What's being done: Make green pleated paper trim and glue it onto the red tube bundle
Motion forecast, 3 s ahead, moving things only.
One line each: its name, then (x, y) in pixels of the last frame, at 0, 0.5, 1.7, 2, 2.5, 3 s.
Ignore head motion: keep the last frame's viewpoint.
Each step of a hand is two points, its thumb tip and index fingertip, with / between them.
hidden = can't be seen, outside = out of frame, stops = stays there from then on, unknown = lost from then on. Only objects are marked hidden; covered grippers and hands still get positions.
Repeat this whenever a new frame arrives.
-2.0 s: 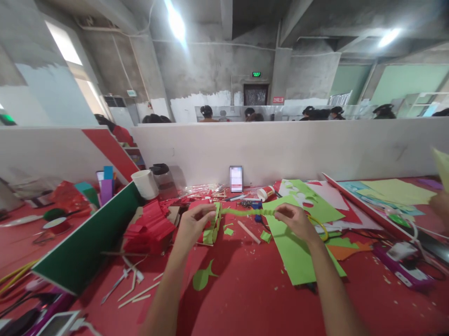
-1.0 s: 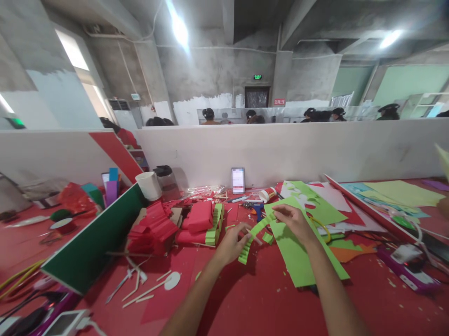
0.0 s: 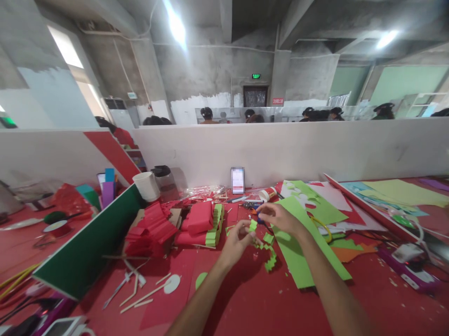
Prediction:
green pleated paper strip: (269, 249) (229, 260) (223, 268) hidden hidden hidden
large green paper sheet: (302, 250) (297, 244) (258, 280) (259, 282) (262, 271) (260, 274)
left hand: (257, 234)/(254, 227) (252, 229)/(246, 222) (242, 220)/(240, 220) (242, 240)/(247, 236) (244, 242)/(251, 236) (243, 248)/(244, 233)
right hand: (260, 215)/(257, 212) (276, 209)/(271, 201) (245, 224)/(243, 227) (250, 225)/(249, 229) (255, 220)/(248, 219) (251, 223)/(243, 216)

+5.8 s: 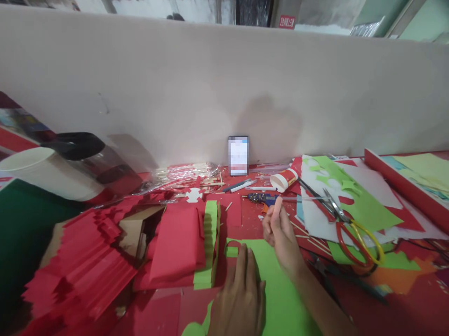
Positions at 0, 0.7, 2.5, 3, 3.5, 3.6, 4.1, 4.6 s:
pink pen: (276, 211) (269, 234) (271, 239) stops
left hand: (258, 283)/(254, 252) (255, 283)/(253, 255) (253, 281)/(252, 254) (249, 271)/(253, 248) (246, 275)/(253, 248) (246, 274)/(252, 248) (248, 274)/(253, 247) (241, 280)/(249, 251)
right hand: (275, 212)/(267, 221) (256, 231)/(256, 241) (259, 237)/(261, 242) (259, 238)/(260, 243) (260, 240)/(262, 244) (260, 240)/(261, 244) (261, 240)/(261, 244) (260, 236)/(260, 240)

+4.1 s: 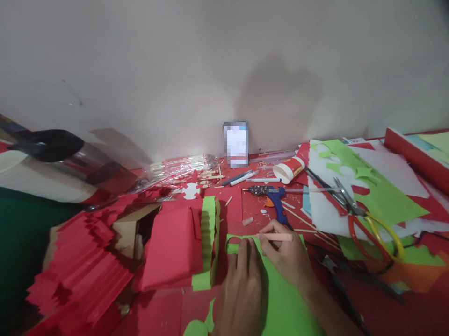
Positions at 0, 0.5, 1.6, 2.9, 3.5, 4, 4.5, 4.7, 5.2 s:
pink pen: (274, 237) (276, 236) (275, 238) (299, 251) (288, 254) (287, 248) (312, 237) (307, 246) (284, 254)
left hand: (249, 272)/(255, 244) (242, 278)/(251, 247) (254, 268)/(261, 249) (252, 270)/(256, 269) (253, 269)/(256, 267) (254, 268)/(259, 254) (268, 268)/(271, 243) (282, 280)/(278, 259) (273, 279)/(270, 268)
right hand: (263, 237)/(264, 242) (262, 234)/(262, 238) (262, 239)/(258, 233) (289, 258)/(271, 252) (280, 270)/(269, 258) (285, 258)/(272, 247) (310, 247)/(296, 243) (303, 261)/(288, 254) (277, 274)/(261, 262)

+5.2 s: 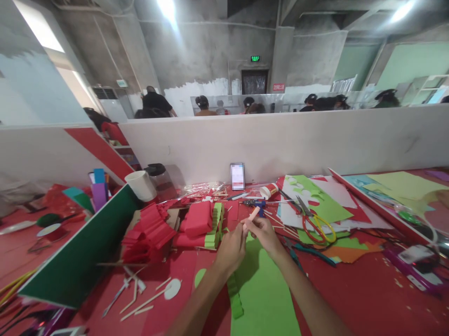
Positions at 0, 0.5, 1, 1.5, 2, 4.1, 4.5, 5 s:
large green paper sheet: (261, 284) (261, 284) (263, 282) (270, 289) (271, 291) (265, 281) (264, 285) (264, 285)
pink pen: (252, 217) (252, 219) (253, 222) (246, 230) hidden (259, 212) (253, 208) (251, 226)
left hand: (247, 231)/(248, 233) (243, 236)/(247, 234) (236, 249)/(235, 236) (218, 260)/(230, 246) (233, 256)/(236, 243) (233, 259)/(234, 243) (234, 258)/(234, 244) (235, 255)/(235, 243)
right hand: (246, 221)/(242, 225) (245, 222)/(247, 224) (248, 223)/(245, 223) (240, 247)/(240, 231) (245, 241)/(247, 228) (257, 216)/(257, 212) (252, 207)/(249, 213) (243, 228)/(243, 230)

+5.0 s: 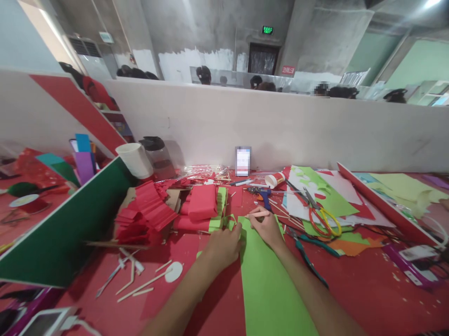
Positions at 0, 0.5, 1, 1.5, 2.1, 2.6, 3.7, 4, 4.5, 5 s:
large green paper sheet: (271, 273) (271, 273) (271, 273) (271, 273) (271, 273) (257, 266) (268, 261) stops
pink pen: (258, 215) (259, 214) (259, 215) (259, 215) (252, 212) (246, 201) (261, 212) stops
left hand: (240, 242)/(239, 230) (241, 243)/(239, 224) (241, 242)/(239, 225) (241, 243)/(238, 226) (240, 242)/(238, 225) (244, 251)/(238, 226) (253, 246)/(245, 223) (250, 238)/(243, 221) (247, 240)/(241, 223) (243, 245)/(242, 233)
right hand: (250, 215)/(249, 217) (251, 216)/(250, 219) (252, 218)/(250, 221) (252, 221)/(251, 225) (254, 219)/(248, 219) (252, 209)/(243, 206) (253, 211)/(253, 213) (254, 213)/(253, 215) (253, 215)/(253, 217) (255, 216)/(256, 220)

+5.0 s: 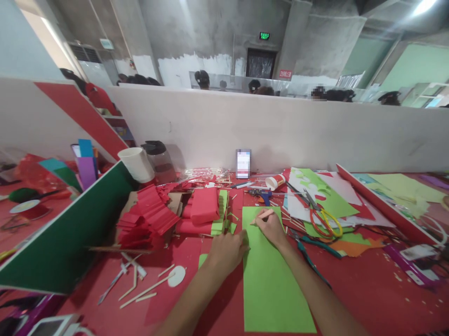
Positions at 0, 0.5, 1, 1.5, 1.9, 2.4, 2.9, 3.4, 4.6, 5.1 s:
large green paper sheet: (271, 263) (272, 260) (272, 259) (272, 259) (272, 257) (270, 252) (270, 252) (270, 252) (267, 245) (266, 245)
pink pen: (264, 216) (265, 221) (265, 221) (266, 223) (270, 229) (265, 225) (266, 227) (270, 229) (265, 228) (266, 231)
right hand: (257, 218)/(257, 222) (256, 222)/(257, 226) (258, 222)/(257, 225) (259, 227)/(259, 234) (260, 227)/(258, 228) (258, 226)/(256, 230) (258, 229)/(257, 234) (262, 230)/(258, 231) (260, 229)/(260, 233) (261, 234)/(263, 239)

